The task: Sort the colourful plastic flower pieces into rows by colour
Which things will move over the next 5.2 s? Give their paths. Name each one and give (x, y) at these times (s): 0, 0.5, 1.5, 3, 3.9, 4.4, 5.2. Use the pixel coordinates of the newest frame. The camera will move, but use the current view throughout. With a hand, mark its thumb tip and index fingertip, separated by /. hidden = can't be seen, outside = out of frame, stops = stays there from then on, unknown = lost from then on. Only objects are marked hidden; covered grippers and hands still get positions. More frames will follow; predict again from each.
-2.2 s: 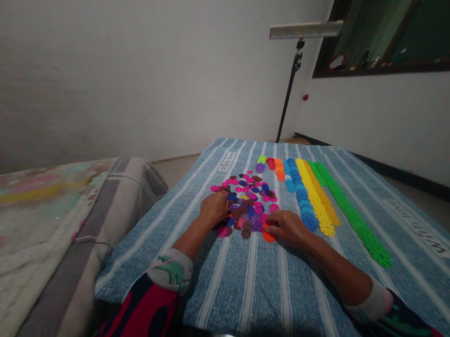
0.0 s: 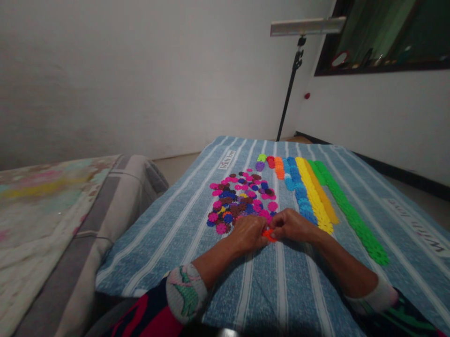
small stack of orange flower pieces: (269, 234) (270, 232) (267, 225) hidden (280, 177) stops
left hand: (269, 238)/(263, 235) (264, 235)/(261, 240) (264, 227)/(264, 232) (208, 210)/(206, 218) (208, 216)/(208, 221) stops
right hand: (274, 237)/(277, 238) (271, 234)/(278, 236) (268, 227)/(269, 228) unknown

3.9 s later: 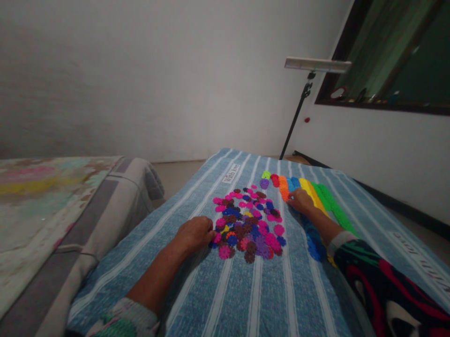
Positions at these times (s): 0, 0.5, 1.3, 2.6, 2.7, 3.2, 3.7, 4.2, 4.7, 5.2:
left hand: (211, 234)/(210, 240) (213, 234)/(210, 240) (213, 235)/(211, 240) (213, 235)/(211, 240) (213, 235)/(211, 241) (221, 230)/(218, 236) (237, 245)/(242, 243) (234, 247)/(236, 244) (224, 238)/(223, 241) (230, 241)/(230, 242)
right hand: (289, 199)/(289, 199) (288, 199)/(287, 199) (268, 248)/(266, 249) (272, 251)/(284, 254) stops

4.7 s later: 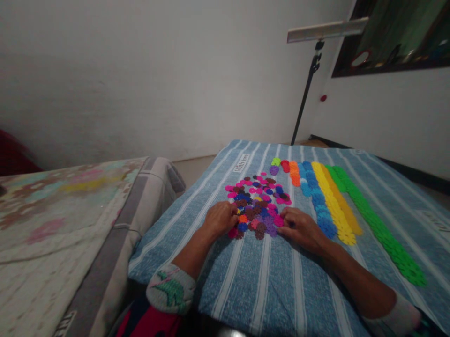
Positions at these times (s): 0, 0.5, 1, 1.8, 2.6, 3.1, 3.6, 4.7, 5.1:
orange flower piece: (243, 219) (244, 219) (241, 213) stops
red flower piece: hidden hidden (281, 229) (282, 225) (284, 215) (281, 215) (288, 204) (285, 169) (285, 168)
right hand: (280, 229)/(291, 232) (280, 228)/(292, 232) (283, 226)/(287, 233) (286, 225)/(286, 231) (285, 213)/(287, 216) (283, 214)/(286, 218) (290, 201)/(291, 204) (289, 167)/(286, 169) (268, 187)/(267, 191)

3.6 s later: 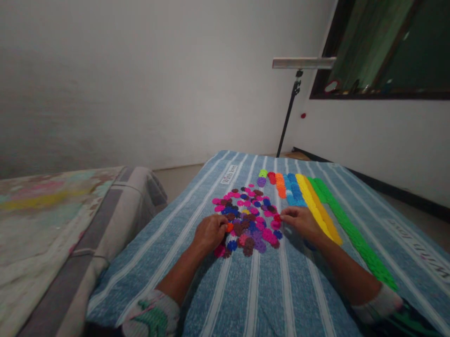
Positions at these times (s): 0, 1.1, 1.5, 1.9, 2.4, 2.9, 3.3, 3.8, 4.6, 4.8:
orange flower piece: (229, 227) (227, 226) (229, 227) (236, 233) (271, 205) (282, 195) stops
red flower piece: (277, 218) (273, 182) stops
yellow flower piece: (245, 212) (245, 212) (245, 212) (245, 212) (245, 212) (245, 212) (245, 212) (252, 209) (265, 204) (285, 203)
left hand: (224, 226)/(228, 231) (221, 226)/(225, 231) (224, 227)/(228, 231) (234, 231)/(238, 235) (226, 228)/(229, 234) (225, 227)/(226, 234) (226, 228)/(227, 234) (226, 232)/(228, 238) (227, 230)/(228, 237) (227, 228)/(228, 235)
right hand: (279, 216)/(280, 218) (277, 180)/(274, 182) (257, 200)/(256, 205) (240, 230)/(235, 234) (274, 202)/(272, 206) (287, 192)/(284, 196) (267, 198)/(268, 203) (247, 214)/(249, 218) (266, 201)/(267, 204) (287, 202)/(288, 203)

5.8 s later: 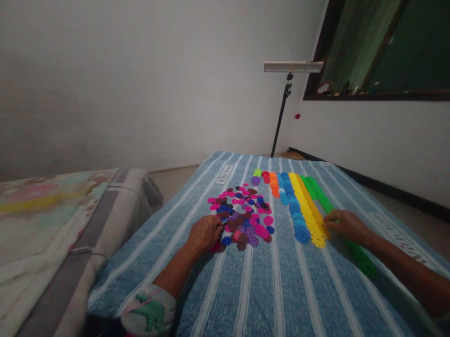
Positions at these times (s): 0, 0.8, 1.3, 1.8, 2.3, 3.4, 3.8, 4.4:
red flower piece: hidden hidden hidden (220, 203) (265, 182) stops
left hand: (219, 226)/(219, 233) (212, 224)/(211, 230) (209, 224)/(209, 229) stops
right hand: (324, 223)/(321, 227) (219, 216)/(216, 211) (223, 210)/(228, 215) (222, 207)/(221, 208) (268, 181)/(267, 183) (237, 201)/(239, 204) (236, 202)/(238, 206) (228, 207)/(232, 210)

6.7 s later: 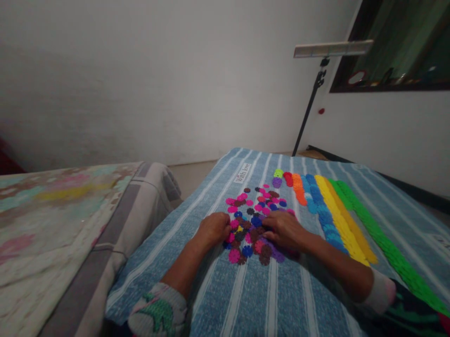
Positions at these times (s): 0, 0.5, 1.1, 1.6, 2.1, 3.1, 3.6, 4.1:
yellow flower piece: (240, 228) (240, 228) (235, 231) (253, 223) (342, 237) (362, 240) (374, 262) (374, 262)
right hand: (264, 233)/(264, 232) (251, 225)/(251, 226) (236, 232)/(240, 233) (256, 221)/(258, 225) (341, 233)/(344, 237) (355, 238)/(352, 240) (275, 219)/(277, 225) (268, 215)/(271, 217)

